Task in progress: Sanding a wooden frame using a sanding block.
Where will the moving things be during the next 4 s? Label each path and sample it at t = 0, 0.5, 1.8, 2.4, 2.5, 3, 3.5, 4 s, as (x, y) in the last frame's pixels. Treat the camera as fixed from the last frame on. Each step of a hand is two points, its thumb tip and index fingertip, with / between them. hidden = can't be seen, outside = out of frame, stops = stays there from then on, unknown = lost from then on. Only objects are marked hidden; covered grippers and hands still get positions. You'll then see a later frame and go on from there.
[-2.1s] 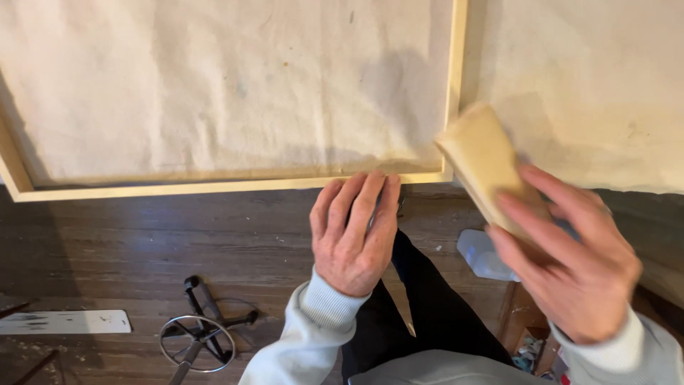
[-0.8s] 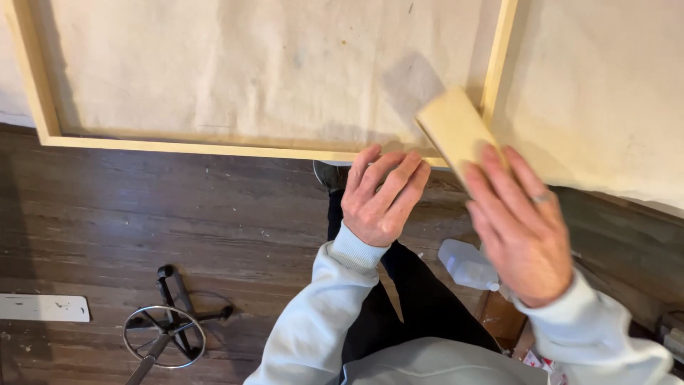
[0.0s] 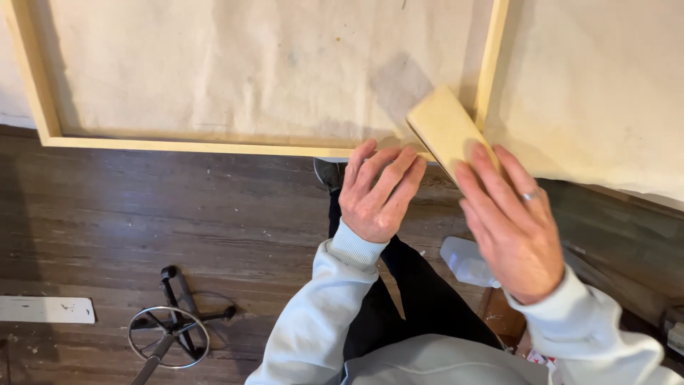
tan sanding block: (462, 153) (462, 136) (478, 113) (455, 124) (466, 156) (451, 148) (480, 128) (489, 128)
rectangular light wooden frame: (254, 150) (256, 153) (258, 147) (257, 151) (257, 150) (259, 150) (274, 146) (273, 143)
right hand: (470, 194)/(461, 157) (473, 186)/(466, 147) (477, 176)/(471, 138) (467, 180)/(459, 142) (471, 195)/(463, 159) (465, 188)/(460, 159) (484, 183)/(479, 142) (477, 184)/(473, 150)

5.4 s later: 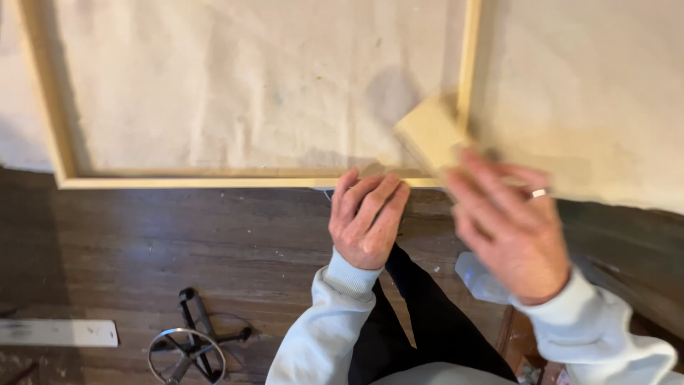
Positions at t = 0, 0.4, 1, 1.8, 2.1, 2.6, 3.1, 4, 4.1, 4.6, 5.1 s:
tan sanding block: (453, 160) (465, 179) (482, 166) (463, 181) (464, 183) (435, 171) (477, 154) (467, 159) (453, 189) (454, 169) (479, 156)
left hand: (402, 192)/(407, 183) (399, 190)/(404, 183) (400, 190)/(403, 183) (400, 193)/(404, 185) (398, 189)/(403, 185) (394, 198)/(397, 189) (389, 200)/(394, 198) stops
right hand: (468, 205)/(452, 176) (471, 214)/(456, 185) (481, 208)/(464, 183) (471, 215)/(456, 189) (477, 207)/(459, 187) (450, 211)/(435, 180) (480, 198)/(463, 174) (481, 201)/(465, 177) (479, 210)/(461, 192) (478, 207)/(455, 181) (486, 198)/(474, 175)

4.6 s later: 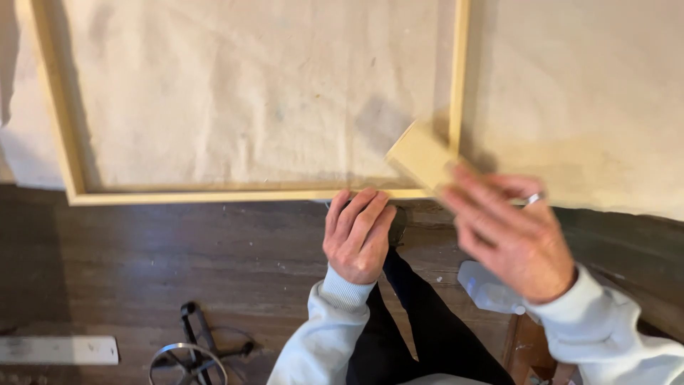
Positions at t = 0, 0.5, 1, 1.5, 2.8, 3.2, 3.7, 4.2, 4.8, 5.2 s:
tan sanding block: (447, 179) (470, 166) (469, 181) (448, 194) (447, 168) (452, 196) (439, 173) (465, 154) (444, 177) (579, 274)
left hand: (388, 206)/(391, 206) (387, 206)/(390, 207) (388, 205)/(391, 208) (388, 206)/(391, 207) (387, 206)/(391, 208) (390, 209)/(393, 209) (388, 208)/(391, 210) (386, 206)/(390, 206) (390, 209)/(395, 210) (398, 230)/(405, 213)
right hand: (471, 215)/(447, 191) (479, 207)/(466, 185) (477, 215)/(459, 194) (467, 223)/(446, 203) (462, 206)/(445, 183) (472, 227)/(450, 202) (466, 212)/(446, 186) (475, 197)/(461, 177) (469, 218)/(452, 197) (574, 320)/(591, 294)

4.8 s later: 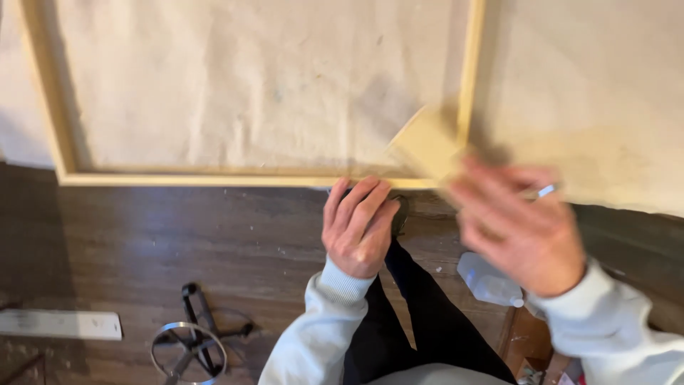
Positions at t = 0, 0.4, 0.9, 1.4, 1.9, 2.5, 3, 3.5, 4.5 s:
tan sanding block: (450, 167) (586, 270) (553, 285) (556, 278) (634, 272) (547, 210) (434, 172) (419, 157) (462, 144)
rectangular light wooden frame: (259, 181) (271, 180) (271, 180) (271, 180) (248, 220) (295, 208) (283, 210) stops
left hand: (392, 199)/(397, 200) (399, 222)/(407, 204) (431, 200)/(450, 175) (462, 161)/(450, 133) (481, 149)/(512, 101) (306, 222)/(315, 189) (382, 193)/(381, 187) (377, 192)/(376, 189) (372, 196)/(373, 187)
right hand: (475, 211)/(458, 188) (578, 316)/(598, 291) (548, 323)/(564, 302) (546, 324)/(568, 298) (612, 318)/(643, 294) (538, 257)/(550, 231) (456, 208)/(433, 188) (447, 196)/(424, 174) (465, 195)/(446, 169)

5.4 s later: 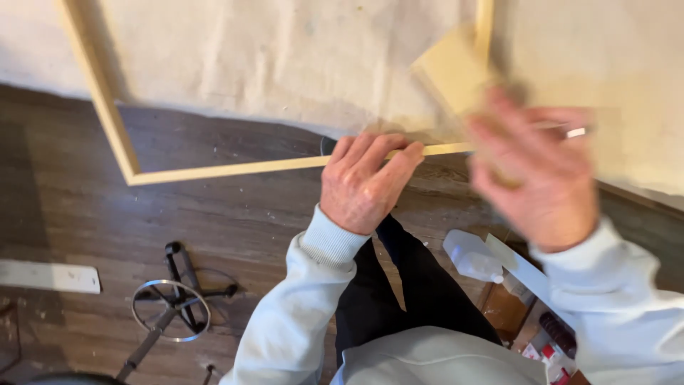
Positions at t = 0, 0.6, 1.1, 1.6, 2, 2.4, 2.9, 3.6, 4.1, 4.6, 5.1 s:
tan sanding block: (472, 107) (451, 122) (492, 104) (501, 130) (486, 100) (465, 141) (449, 129) (492, 128) (467, 144) (473, 109) (506, 120)
left hand: (416, 151)/(416, 144) (413, 151)/(415, 146) (414, 151)/(417, 145) (414, 151)/(416, 146) (414, 149)/(414, 146) (415, 151)/(415, 144) (414, 151)/(403, 148) (410, 150)/(391, 159) stops
right hand: (486, 154)/(475, 126) (485, 165)/(465, 137) (499, 155)/(485, 133) (496, 177)/(490, 145) (493, 145)/(483, 118) (482, 173)/(467, 147) (478, 165)/(461, 141) (493, 171)/(486, 142) (481, 177)/(471, 151) (485, 155)/(479, 132) (503, 163)/(493, 139)

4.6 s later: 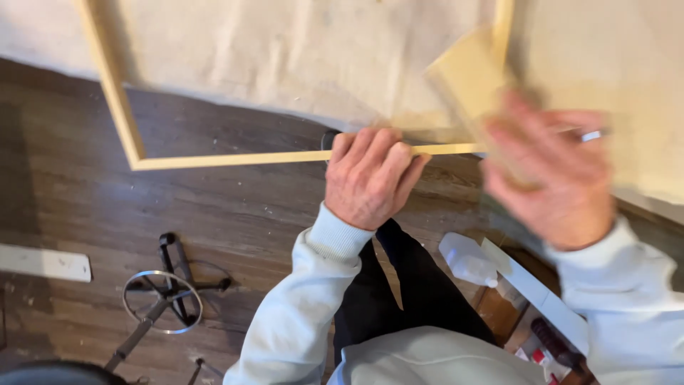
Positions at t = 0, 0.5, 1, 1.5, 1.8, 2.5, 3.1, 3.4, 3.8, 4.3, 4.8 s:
tan sanding block: (487, 109) (520, 122) (480, 155) (468, 125) (464, 139) (513, 131) (519, 118) (518, 114) (472, 110) (523, 111) (462, 153)
left hand: (424, 147)/(403, 156) (423, 145)/(402, 153) (425, 148)/(408, 151) (427, 145)/(409, 150) (425, 146)/(414, 145) (427, 144)/(415, 144) (430, 143)/(412, 146) (428, 143)/(412, 147) (428, 145)/(415, 146) (426, 143)/(410, 149) (416, 145)/(412, 142)
right hand: (496, 156)/(493, 132) (513, 165)/(507, 140) (496, 185)/(480, 162) (495, 173)/(483, 139) (535, 139)/(500, 136) (526, 156)/(516, 140) (505, 170)/(509, 134) (511, 154)/(498, 149) (487, 159)/(480, 125) (511, 162)/(510, 129) (491, 176)/(464, 166)

